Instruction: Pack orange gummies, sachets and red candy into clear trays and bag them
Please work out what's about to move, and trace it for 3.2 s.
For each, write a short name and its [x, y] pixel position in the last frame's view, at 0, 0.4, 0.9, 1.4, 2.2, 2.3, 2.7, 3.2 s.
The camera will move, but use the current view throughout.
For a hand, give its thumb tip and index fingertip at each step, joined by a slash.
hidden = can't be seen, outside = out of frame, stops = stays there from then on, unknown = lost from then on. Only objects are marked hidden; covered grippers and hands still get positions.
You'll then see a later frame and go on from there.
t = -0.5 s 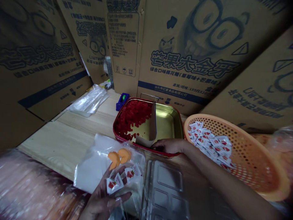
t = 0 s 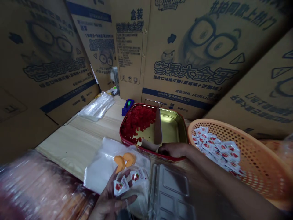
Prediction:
clear pack of orange gummies and sachets: [128, 175] [128, 175] [130, 181] [126, 183] [125, 184] [125, 185] stops
small red candy: hidden hidden [154, 182] [147, 207] [146, 205] [146, 206] [147, 210] outside
left hand: [121, 201]/[119, 168] [119, 202]/[118, 169] [121, 209]/[120, 175] [120, 214]/[117, 173] [119, 217]/[116, 173] [119, 217]/[116, 173] [118, 217]/[115, 173] [120, 215]/[116, 173]
right hand: [168, 158]/[159, 157] [171, 153]/[167, 154] [158, 186]/[153, 183] [156, 210]/[147, 210] [147, 209]/[145, 212] [149, 210]/[146, 215] [147, 206]/[145, 211] outside

